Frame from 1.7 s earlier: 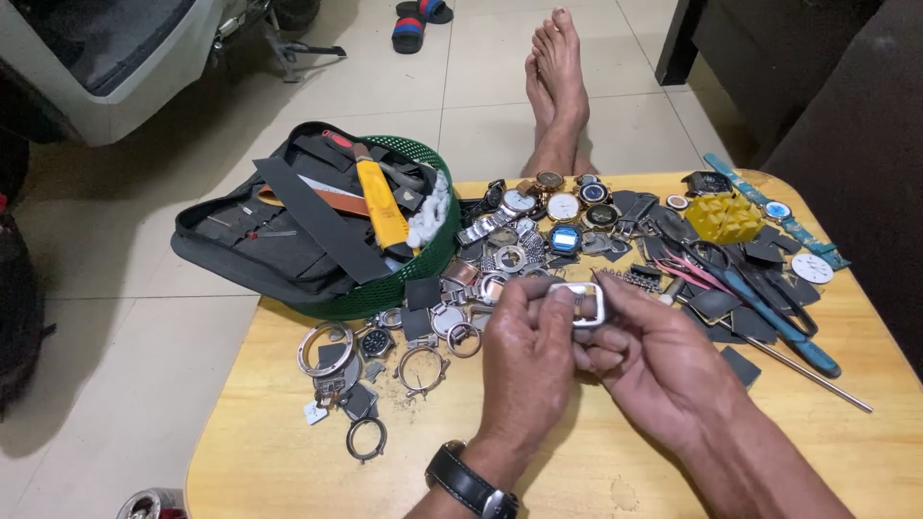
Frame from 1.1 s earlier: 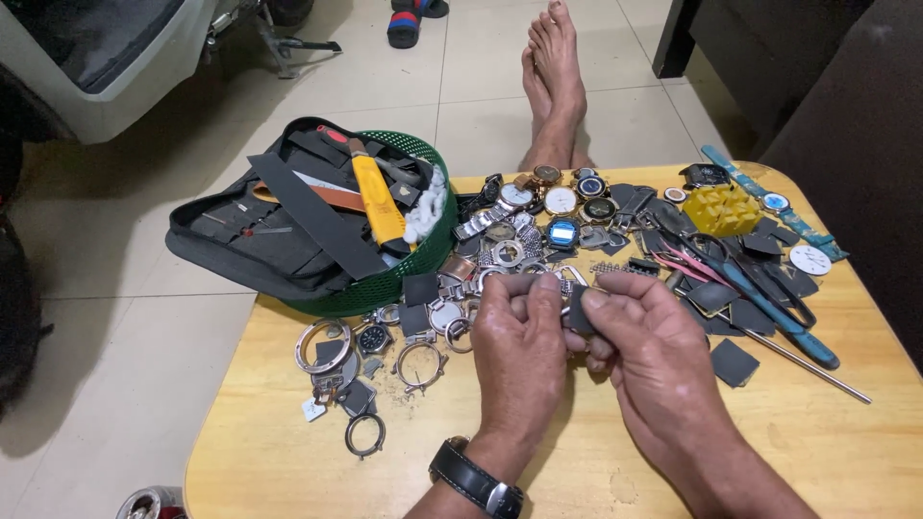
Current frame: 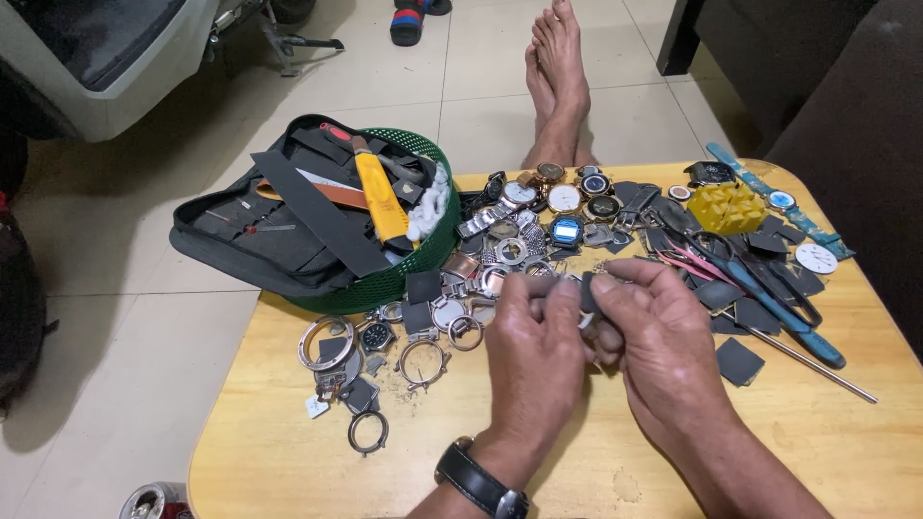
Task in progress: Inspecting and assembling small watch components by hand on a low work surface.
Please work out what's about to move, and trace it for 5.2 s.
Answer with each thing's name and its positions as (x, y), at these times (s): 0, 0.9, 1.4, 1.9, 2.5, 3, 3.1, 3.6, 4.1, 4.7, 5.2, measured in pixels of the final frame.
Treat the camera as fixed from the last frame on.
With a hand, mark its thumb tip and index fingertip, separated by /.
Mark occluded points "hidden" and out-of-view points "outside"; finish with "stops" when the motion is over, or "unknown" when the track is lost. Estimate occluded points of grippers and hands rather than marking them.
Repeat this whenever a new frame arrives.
silver rectangular watch case: (581, 306) (583, 296) (595, 305) (585, 302) (597, 311) (596, 311) (613, 315) (634, 334) (625, 325) (612, 314) (617, 323)
small dark sandpaper piece: (588, 293) (604, 287) (604, 285) (598, 288) (600, 287) (602, 294) (607, 277) (612, 290) (610, 284) (618, 298) (619, 297)
left hand: (576, 293)/(570, 292) (580, 290)/(590, 288) (590, 294)/(595, 300) (578, 294)/(586, 290) (585, 299)/(594, 301) (583, 297)/(591, 303) (597, 302)/(611, 309) (628, 324)/(613, 329) (619, 318)/(610, 320) (600, 304)/(603, 301) (608, 311)/(612, 315)
right hand: (604, 289)/(606, 267) (619, 288)/(605, 271) (615, 283)/(624, 263) (609, 287)/(607, 268) (610, 284)/(607, 271) (619, 287)/(608, 281) (624, 274)/(613, 272) (628, 281)/(612, 278) stops

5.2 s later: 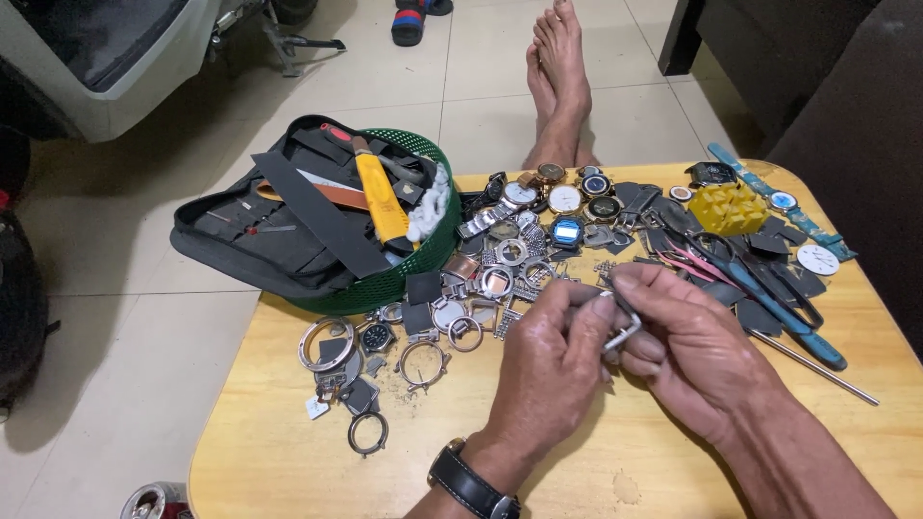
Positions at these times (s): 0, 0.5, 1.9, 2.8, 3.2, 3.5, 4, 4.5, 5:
silver rectangular watch case: (617, 321) (623, 325) (607, 320) (612, 323) (617, 325) (606, 319) (584, 306) (598, 311) (593, 309)
small dark sandpaper piece: (619, 296) (610, 287) (603, 287) (605, 286) (597, 282) (605, 293) (600, 295) (598, 285) (603, 292)
left hand: (608, 310)/(612, 314) (614, 314)/(614, 321) (590, 302)/(600, 305) (599, 304)/(608, 314) (601, 306)/(604, 317) (592, 302)/(600, 307) (572, 292)/(582, 296) (586, 294)/(593, 299) (586, 297)/(592, 291)

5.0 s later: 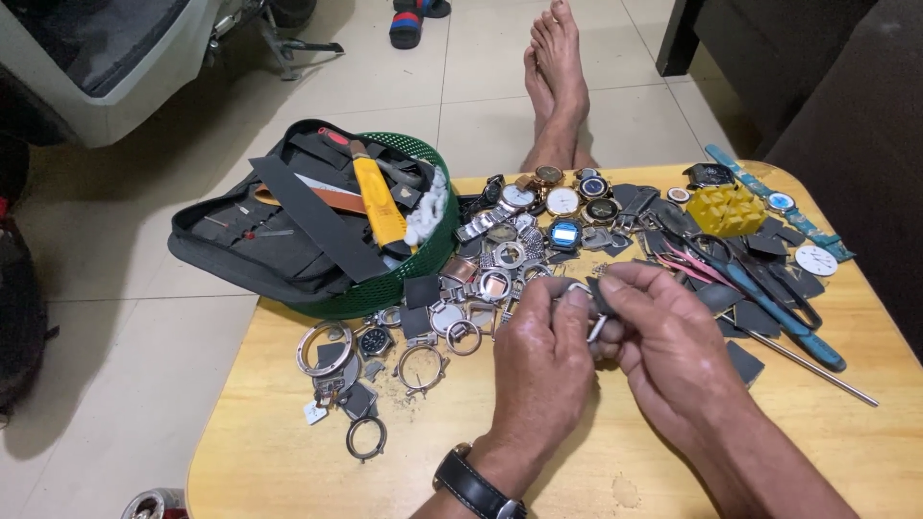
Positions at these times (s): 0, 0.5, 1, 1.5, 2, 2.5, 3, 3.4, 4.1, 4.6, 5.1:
silver rectangular watch case: (588, 311) (596, 317) (599, 313) (599, 319) (596, 319) (603, 326) (607, 326) (601, 320) (592, 319) (585, 318) (603, 325)
left hand: (581, 300)/(588, 293) (583, 302)/(591, 303) (586, 300)/(595, 302) (585, 302)/(593, 305) (582, 301)/(590, 307) (588, 305)/(595, 319) (593, 305)/(600, 316) (587, 304)/(593, 306) (578, 302)/(585, 307) (573, 297)/(582, 304) (585, 304)/(591, 307)
right hand: (611, 288)/(601, 272) (618, 286)/(601, 277) (617, 278)/(600, 281) (621, 290)/(608, 283) (604, 289)/(605, 270) (604, 285)/(600, 271) (607, 281)/(600, 276) (615, 284)/(598, 278) (605, 292)/(598, 283) (601, 300)/(608, 272) (614, 278)/(618, 264)

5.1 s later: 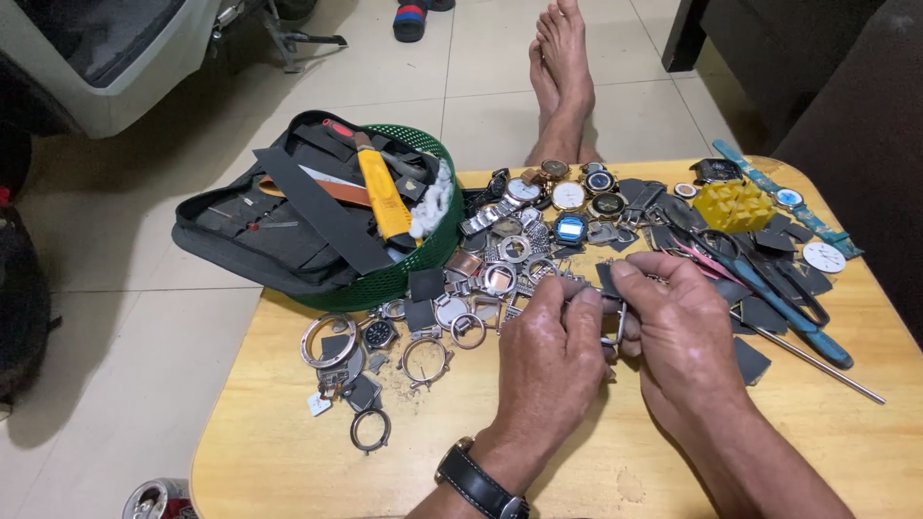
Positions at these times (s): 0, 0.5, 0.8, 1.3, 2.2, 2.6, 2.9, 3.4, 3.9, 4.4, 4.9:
silver rectangular watch case: (609, 320) (592, 308) (593, 307) (608, 317) (597, 309) (608, 315) (613, 316) (612, 314) (583, 306) (598, 305) (604, 312)
small dark sandpaper piece: (607, 278) (603, 283) (601, 282) (606, 280) (604, 290) (608, 285) (613, 286) (614, 281) (598, 302) (614, 280) (609, 297)
left hand: (590, 299)/(597, 303) (577, 292)/(587, 295) (573, 291)/(583, 297) (588, 299)/(598, 301) (577, 296)/(585, 294) (585, 302)/(595, 303) (594, 302)/(601, 300) (596, 302)/(606, 296) (574, 290)/(579, 293) (594, 301)/(591, 277) (594, 301)/(598, 302)
right hand: (620, 273)/(623, 260) (619, 280)/(608, 269) (620, 280)/(605, 267) (621, 274)/(612, 267) (616, 283)/(611, 269) (619, 277)/(610, 270) (626, 278)/(609, 276) (637, 279)/(617, 269) (613, 294)/(608, 271) (631, 275)/(619, 262) (627, 284)/(609, 276)

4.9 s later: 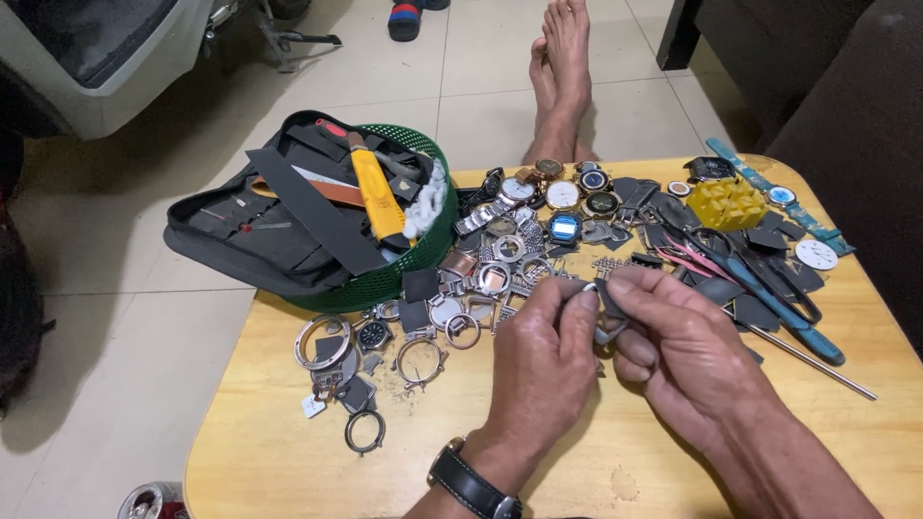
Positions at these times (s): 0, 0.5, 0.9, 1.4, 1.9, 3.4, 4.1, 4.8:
silver rectangular watch case: (603, 313) (618, 319) (605, 312) (592, 310) (624, 318) (587, 302) (604, 316) (595, 308)
small dark sandpaper piece: (609, 298) (609, 286) (611, 281) (603, 298) (615, 276) (603, 305) (608, 299) (604, 292)
left hand: (594, 302)/(598, 303) (603, 308)/(607, 309) (595, 303)/(603, 299) (574, 293)/(579, 268) (602, 307)/(604, 315) (571, 294)/(585, 291) (587, 301)/(599, 302) (582, 300)/(591, 289)
right hand: (626, 285)/(608, 277) (632, 280)/(616, 277) (632, 278)/(617, 268) (620, 292)/(612, 272) (639, 273)/(626, 262) (618, 293)/(606, 276) stops

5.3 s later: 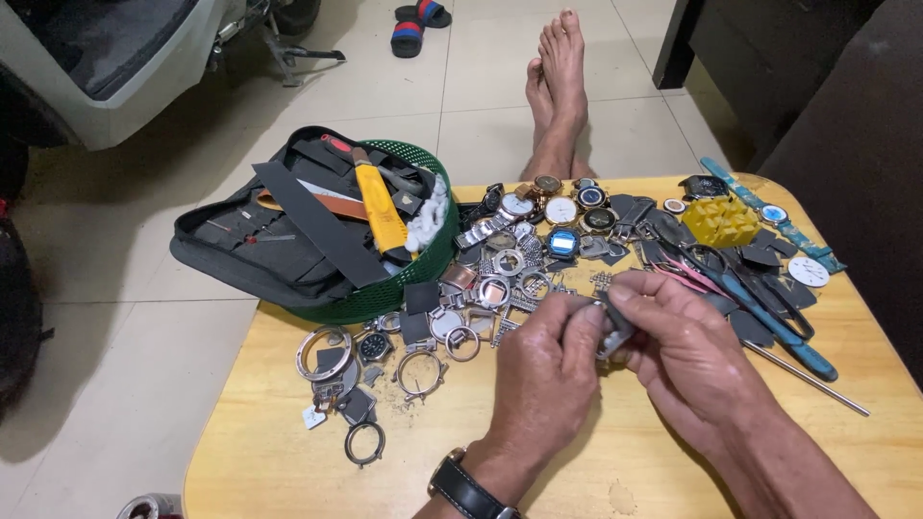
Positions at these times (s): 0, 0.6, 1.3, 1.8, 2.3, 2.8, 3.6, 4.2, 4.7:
silver rectangular watch case: (609, 330) (603, 334) (586, 335) (594, 332) (590, 325) (595, 322) (580, 316) (585, 322) (597, 331)
small dark sandpaper piece: (614, 311) (606, 316) (590, 328) (597, 311) (602, 313) (605, 294) (592, 312) (602, 309) (604, 298)
left hand: (596, 318)/(606, 320) (587, 315)/(595, 324) (576, 310)/(585, 322) (578, 316)/(582, 302) (575, 313)/(583, 304) (577, 313)/(584, 306) (559, 303)/(569, 297) (568, 314)/(575, 300) (576, 317)/(580, 308)
right hand: (623, 297)/(608, 285) (619, 304)/(605, 291) (599, 319)/(605, 284) (611, 306)/(616, 282) (612, 305)/(608, 289) (618, 287)/(608, 282) (603, 302)/(598, 286) (614, 302)/(598, 285) (620, 295)/(609, 287)

